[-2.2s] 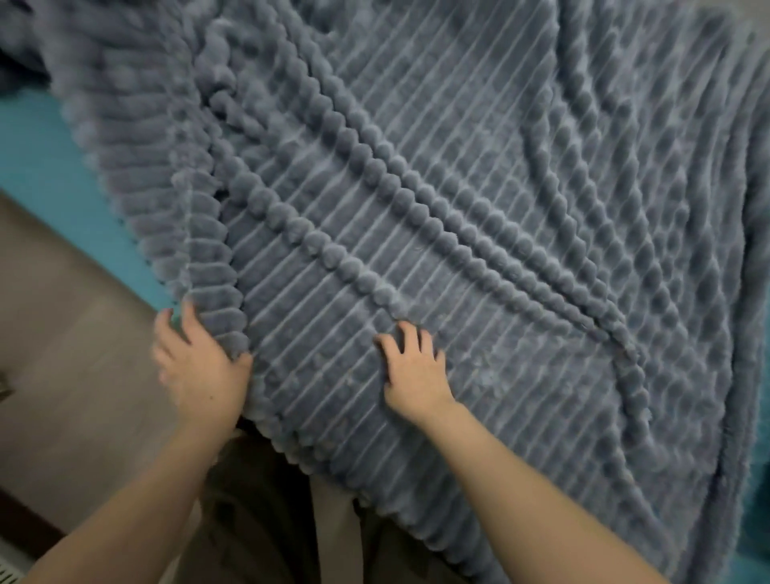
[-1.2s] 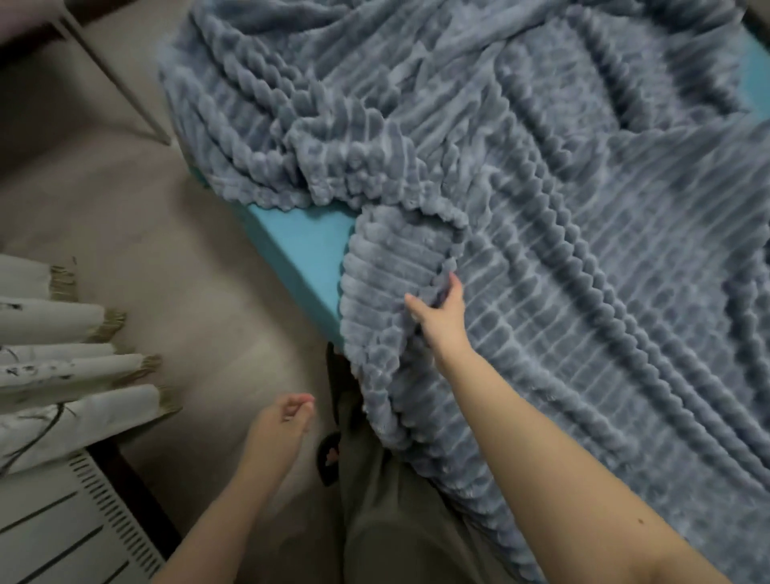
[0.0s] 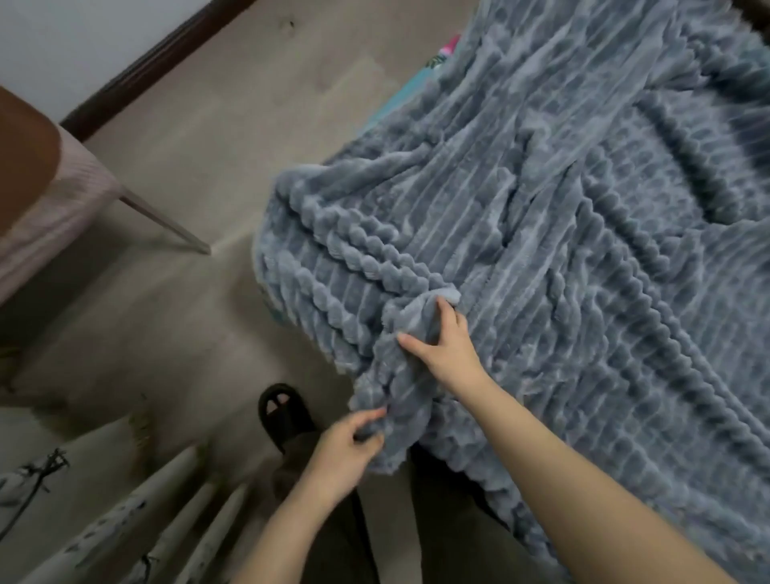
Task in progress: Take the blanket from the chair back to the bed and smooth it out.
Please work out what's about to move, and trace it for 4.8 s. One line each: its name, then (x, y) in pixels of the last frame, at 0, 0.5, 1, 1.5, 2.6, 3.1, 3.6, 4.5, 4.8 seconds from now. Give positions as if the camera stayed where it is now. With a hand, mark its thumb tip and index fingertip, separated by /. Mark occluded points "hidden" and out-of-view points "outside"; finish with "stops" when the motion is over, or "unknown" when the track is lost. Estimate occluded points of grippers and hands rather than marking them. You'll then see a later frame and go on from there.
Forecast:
grey-blue ribbed blanket: (590, 229) (597, 245) (614, 230) (590, 232) (557, 211) (501, 158) (513, 152) (485, 173) (490, 180)
left hand: (382, 436)/(389, 407) (247, 344)/(249, 328) (314, 204)/(289, 202) (383, 181)/(364, 198) (457, 99)/(458, 130) (330, 39)/(306, 40) (362, 49)/(370, 82) (329, 87)/(321, 94) (313, 72)/(297, 60)
right hand: (396, 334)/(432, 297) (381, 355)/(398, 315) (404, 361)/(400, 317) (390, 354)/(402, 318) (305, 392)/(294, 392) (134, 246)/(137, 250) (172, 287)/(198, 274) (247, 272)/(247, 270) (241, 275)/(240, 269)

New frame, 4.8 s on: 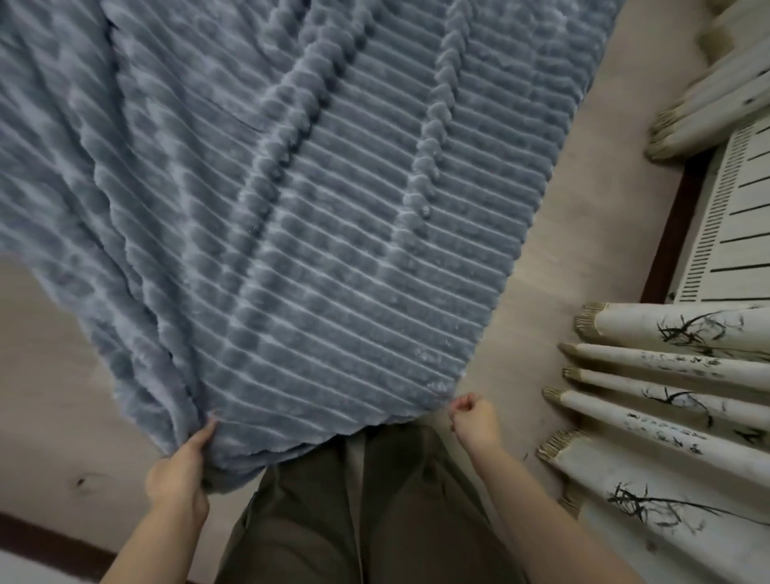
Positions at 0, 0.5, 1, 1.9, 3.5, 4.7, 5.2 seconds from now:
grey-blue ribbed blanket: (289, 181) (278, 145) (264, 99) (135, 44) outside outside outside
left hand: (217, 419)/(199, 444) (209, 426)/(176, 432) (217, 368)/(193, 357) outside outside outside outside
right hand: (454, 407)/(450, 410) (349, 350)/(329, 319) (302, 303)/(295, 259) (104, 251)/(130, 240) outside outside outside

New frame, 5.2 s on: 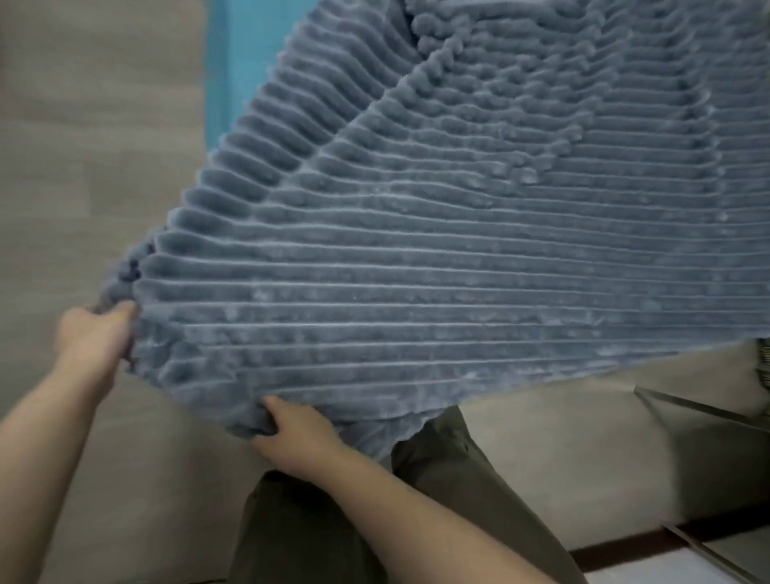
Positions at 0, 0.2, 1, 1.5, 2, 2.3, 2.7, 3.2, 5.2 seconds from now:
grey-blue ribbed blanket: (493, 193) (460, 195) (488, 135) (519, 133) (503, 77) (509, 70) (516, 10) outside outside
left hand: (133, 304)/(132, 306) (141, 334)/(143, 327) (237, 196)/(221, 188) (283, 169)/(267, 162) (202, 173)/(218, 154) (154, 126)/(172, 121) (168, 44)/(186, 53) (307, 6)/(314, 24) unknown
right hand: (249, 433)/(254, 407) (274, 432)/(276, 399) (327, 345)/(337, 301) (341, 221)/(352, 221) (308, 152)/(318, 153) (312, 197)/(333, 198) (306, 94)/(366, 84) (309, 46)/(317, 54) outside

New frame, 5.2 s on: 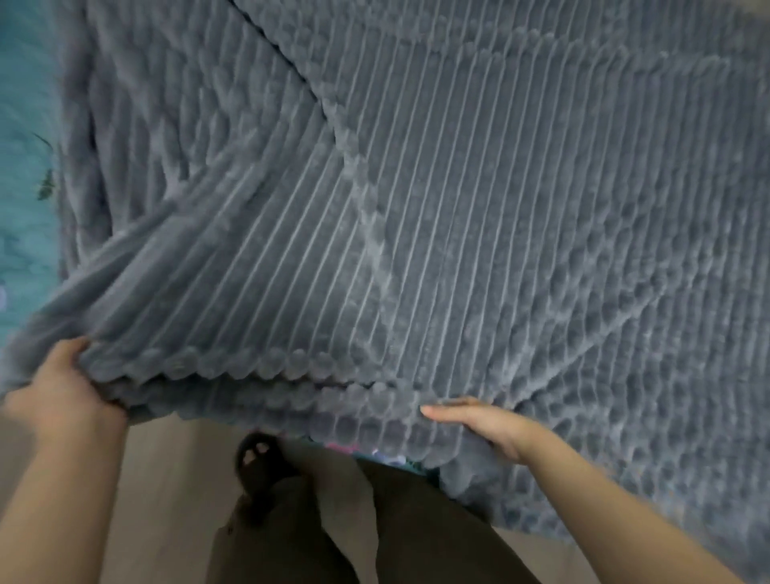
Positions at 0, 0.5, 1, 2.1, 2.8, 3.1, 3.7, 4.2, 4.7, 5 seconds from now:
grey-blue ribbed blanket: (421, 217) (356, 212) (269, 208) (118, 173) (132, 194) (161, 205) (295, 253) (411, 290) (462, 337) (510, 324)
right hand: (420, 417)/(427, 415) (248, 397)/(263, 354) (120, 398)/(107, 394) (68, 424)/(94, 395) (19, 358)/(46, 308) (64, 347)/(106, 335) (325, 462)/(312, 467) (404, 487)/(414, 478) (470, 555)/(467, 536) (462, 565)/(460, 572)

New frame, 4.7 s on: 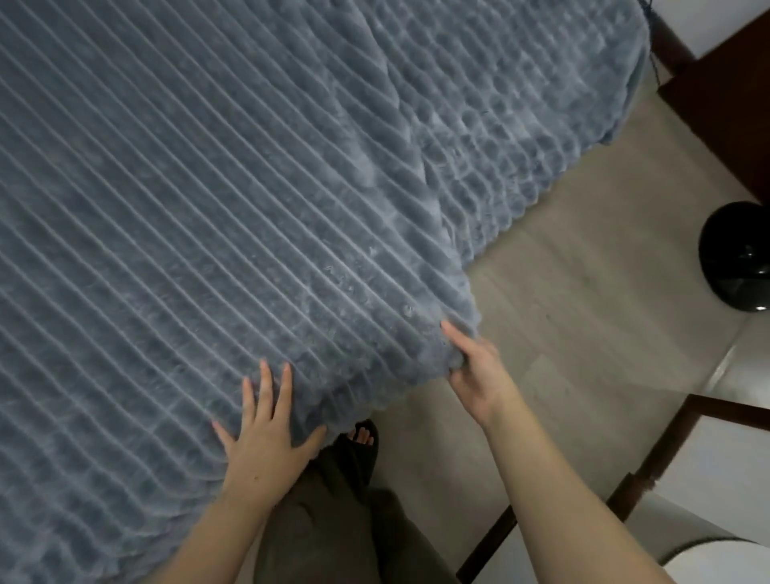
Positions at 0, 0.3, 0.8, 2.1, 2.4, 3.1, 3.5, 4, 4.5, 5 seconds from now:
grey-blue ribbed blanket: (253, 205) (267, 146) (309, 44) outside (118, 183) stops
left hand: (327, 420)/(282, 362) (332, 376)/(303, 358) (424, 203)/(407, 159) (545, 104)/(523, 66) (530, 134)/(512, 105) (424, 235)/(388, 266) (326, 352)/(285, 344) (223, 544)/(179, 548) outside outside
right hand: (440, 324)/(435, 316) (467, 335)/(474, 340) (473, 199)/(478, 202) (644, 44)/(660, 37) (653, 5)/(664, 12) (503, 212)/(455, 222) (348, 229)/(302, 212) (248, 428)/(192, 411) (61, 482)/outside outside

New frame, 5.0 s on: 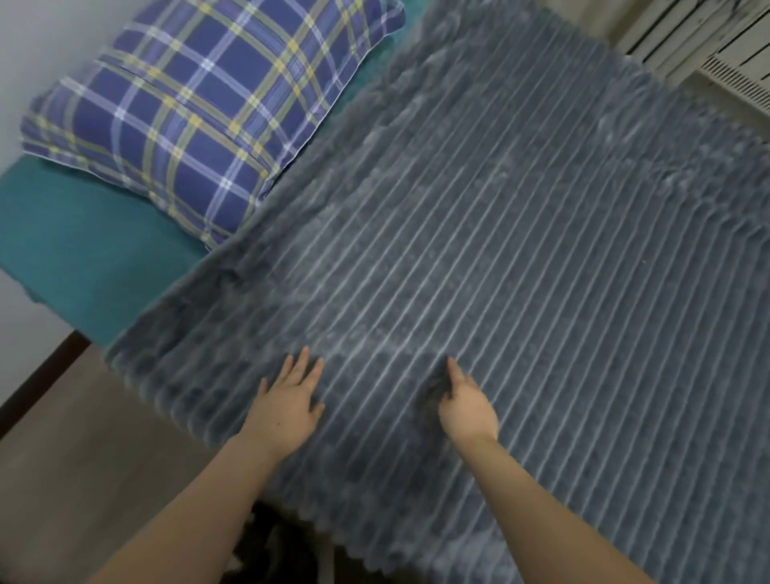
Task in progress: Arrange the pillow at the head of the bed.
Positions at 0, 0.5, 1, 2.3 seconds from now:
purple plaid pillow: (211, 96) (211, 96) (239, 83) (168, 141)
left hand: (323, 398)/(320, 354) (204, 318)/(207, 280) (65, 90)/(113, 127) outside
right hand: (451, 390)/(451, 354) (298, 363)/(315, 328) (189, 77)/(267, 143) (81, 120)/(133, 98)

